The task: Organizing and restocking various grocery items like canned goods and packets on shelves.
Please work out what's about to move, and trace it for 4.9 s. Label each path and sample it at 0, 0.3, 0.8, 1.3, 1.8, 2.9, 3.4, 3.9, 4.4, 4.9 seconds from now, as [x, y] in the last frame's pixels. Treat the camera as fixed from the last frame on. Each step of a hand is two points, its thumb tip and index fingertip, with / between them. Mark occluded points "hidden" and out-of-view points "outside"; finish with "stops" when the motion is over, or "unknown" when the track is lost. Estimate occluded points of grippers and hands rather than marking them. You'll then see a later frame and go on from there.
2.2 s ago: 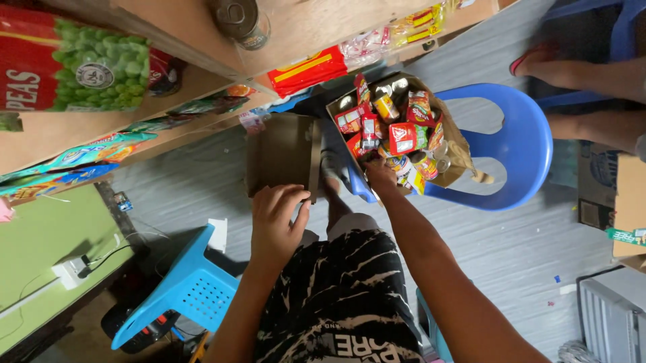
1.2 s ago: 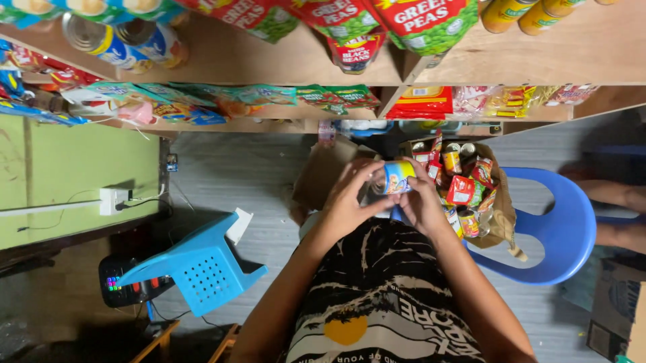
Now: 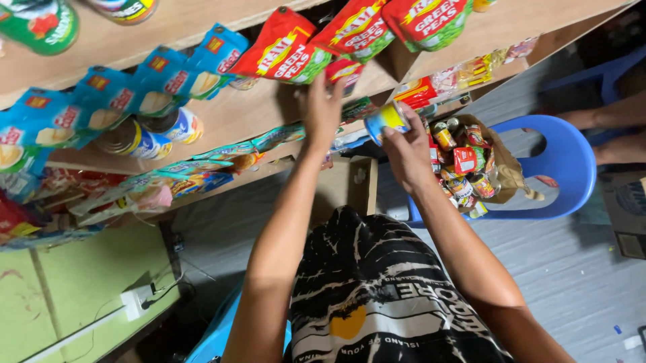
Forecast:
small can with blue and yellow label: [387, 122] [379, 83] [374, 75] [372, 60] [373, 65] stops
small can with brown and white label: hidden hidden hidden hidden hidden [439, 197] [441, 192] [450, 181] [385, 149] [332, 101]
red black beans pouch: [343, 74] [283, 93] [272, 93] stops
left hand: [345, 79]/[329, 65] [294, 89]/[276, 82] [307, 100]/[265, 87] [377, 79]/[361, 49] [379, 82]/[357, 50] [432, 165]/[426, 145] [424, 172]/[419, 155] [425, 173]/[422, 155] [386, 163]/[377, 133] [346, 113]/[320, 85]
right hand: [387, 130]/[397, 104] [366, 99]/[389, 71] [361, 94]/[391, 65] [372, 107]/[392, 75] [382, 131]/[387, 111] [436, 198]/[442, 198] [428, 194]/[448, 197] [444, 184]/[451, 178] [387, 149]/[382, 141] [353, 134]/[354, 110]

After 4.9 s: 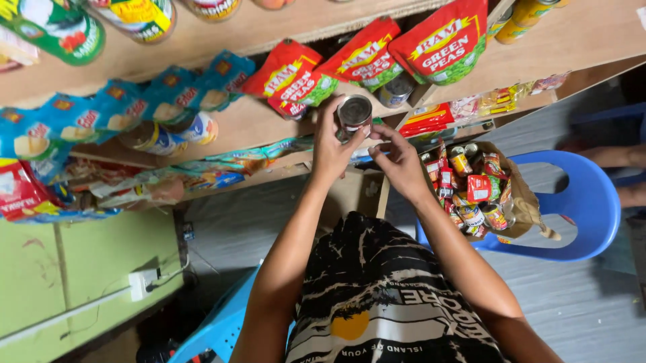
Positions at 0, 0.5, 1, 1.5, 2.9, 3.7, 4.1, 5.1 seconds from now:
small can with brown and white label: [353, 116] [377, 124] [384, 130] [373, 113] [370, 50] stops
red black beans pouch: [293, 108] [293, 108] [293, 108] [293, 108] [291, 100] [305, 127] [318, 155] hidden
left hand: [366, 130]/[343, 98] [362, 134]/[350, 105] [371, 145]/[359, 113] [365, 133]/[350, 105] [315, 106]/[271, 94] [303, 137]/[297, 136] [309, 165]/[294, 147] [333, 141]/[332, 125]
right hand: [371, 151]/[374, 126] [372, 149]/[381, 118] [395, 131]/[374, 128] [381, 133]/[368, 122] [373, 150]/[368, 142] [355, 163]/[351, 150] [331, 183]/[330, 146] unknown

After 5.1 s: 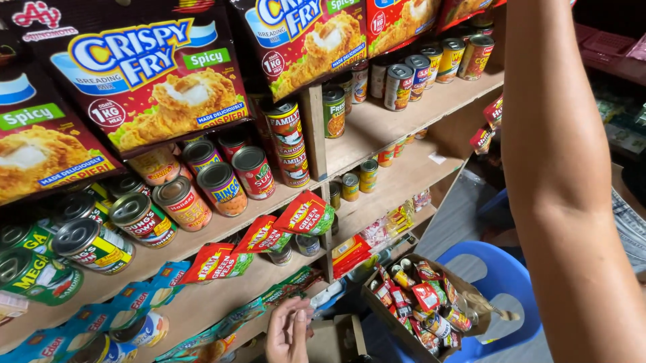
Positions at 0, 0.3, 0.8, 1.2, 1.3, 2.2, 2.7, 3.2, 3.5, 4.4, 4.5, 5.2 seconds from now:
red black beans pouch: [398, 296] [398, 296] [398, 296] [398, 296] [398, 296] [398, 296] [398, 296] [412, 256] [410, 264] [382, 310] [377, 324] [357, 354]
left hand: [301, 314]/[297, 299] [303, 311]/[299, 295] [319, 315]/[310, 303] [327, 349]/[319, 340] outside/[324, 355] [388, 356]/[382, 349] [409, 341]/[404, 337] [398, 359]/[393, 356] [395, 360]/[390, 356] outside outside [354, 358]/[352, 353]

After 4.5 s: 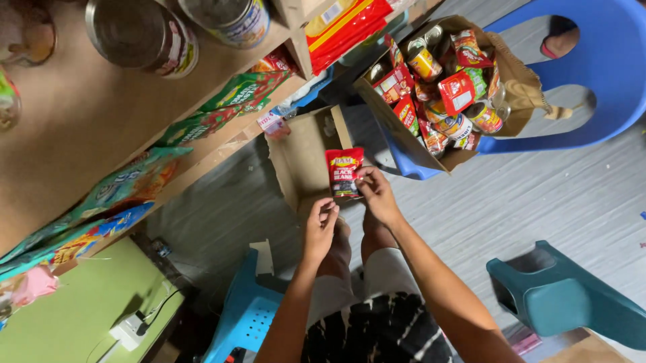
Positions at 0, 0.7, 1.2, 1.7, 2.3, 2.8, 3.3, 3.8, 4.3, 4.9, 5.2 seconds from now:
red black beans pouch: [345, 172] [326, 168] [327, 161] [328, 155] [328, 155] [328, 155] [328, 155] [328, 155] [328, 155] hidden hidden
red sauce pouch with food pictures: [394, 85] [394, 85] [394, 85] [369, 116] [337, 156] [320, 154] [318, 161] [316, 169] stops
red and green peas pouch: [461, 90] [461, 90] [461, 90] [461, 90] [461, 90] [384, 127] [330, 153] [313, 162] stops
red sauce pouch with white panel: [395, 52] [395, 52] [395, 52] [395, 52] [395, 52] [395, 52] [395, 52] [380, 57] [351, 108] [326, 152] [324, 162]
left hand: [336, 210]/[332, 202] [321, 169]/[318, 163] [373, 123]/[371, 116] [408, 71]/[411, 59] [336, 140]/[336, 135] [318, 145]/[321, 141] [321, 132]/[323, 124] [325, 142]/[326, 135] [322, 141]/[321, 135] [323, 134]/[323, 125] [326, 135]/[327, 127]
right hand: [358, 179]/[359, 173] [337, 168]/[334, 166] [338, 158]/[339, 145] [350, 151]/[348, 133] [409, 149]/[412, 143] [448, 130]/[446, 123] [337, 157]/[340, 147] [389, 70]/[392, 67] [393, 111]/[389, 108] [337, 149]/[337, 150] [347, 157]/[347, 152]

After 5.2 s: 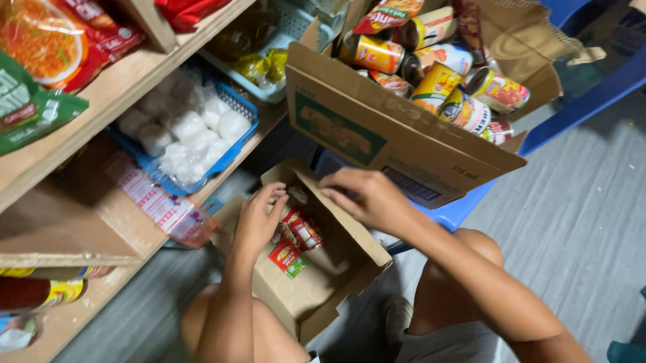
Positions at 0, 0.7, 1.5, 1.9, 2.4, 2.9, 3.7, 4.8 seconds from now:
Hunt's pork and beans pouch: [389, 14] [367, 21] [296, 215] [287, 214] [292, 202] [301, 224] [297, 244] [297, 244]
Hunt's pork and beans pouch: [469, 27] [469, 27] hidden hidden hidden hidden [447, 11] [290, 223]
left hand: [284, 197]/[282, 185] [279, 200]/[277, 189] [291, 214]/[297, 208] [289, 219]/[280, 205] [299, 216]/[294, 204] [286, 204]/[270, 189] [292, 207]/[288, 193] [279, 210]/[282, 198]
right hand: [327, 194]/[323, 187] [377, 39]/[365, 31] [319, 196]/[307, 187] [305, 215]/[297, 210] [303, 206]/[295, 210] [305, 222]/[317, 210] [445, 35]/[463, 16] [302, 225]/[298, 214]

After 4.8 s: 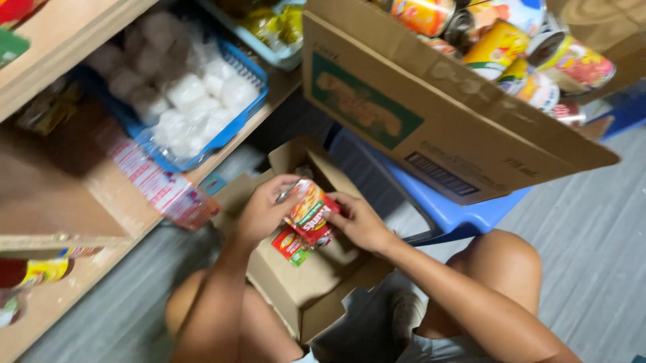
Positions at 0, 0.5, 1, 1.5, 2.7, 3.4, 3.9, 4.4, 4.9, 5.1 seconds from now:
Hunt's pork and beans pouch: [311, 211] [321, 206] [352, 220] [352, 220] hidden hidden hidden hidden hidden hidden
Hunt's pork and beans pouch: [438, 45] [438, 45] [438, 45] [427, 56] [346, 207] [333, 212] [314, 223] [321, 210] stops
left hand: [301, 195]/[304, 182] [295, 186]/[289, 165] [435, 121]/[455, 103] [452, 72]/[437, 56] [325, 232]/[320, 201] [331, 221]/[318, 191] [309, 211]/[308, 208] [330, 155]/[325, 143] [486, 129]/[509, 105] [525, 129]/[518, 107]
right hand: [324, 215]/[320, 201] [338, 202]/[340, 177] [377, 191]/[375, 181] [376, 193]/[376, 185] [412, 181]/[350, 196] [342, 238]/[330, 205] [355, 229]/[348, 201] [354, 224]/[342, 200] [349, 218]/[345, 193] [350, 220]/[344, 193]

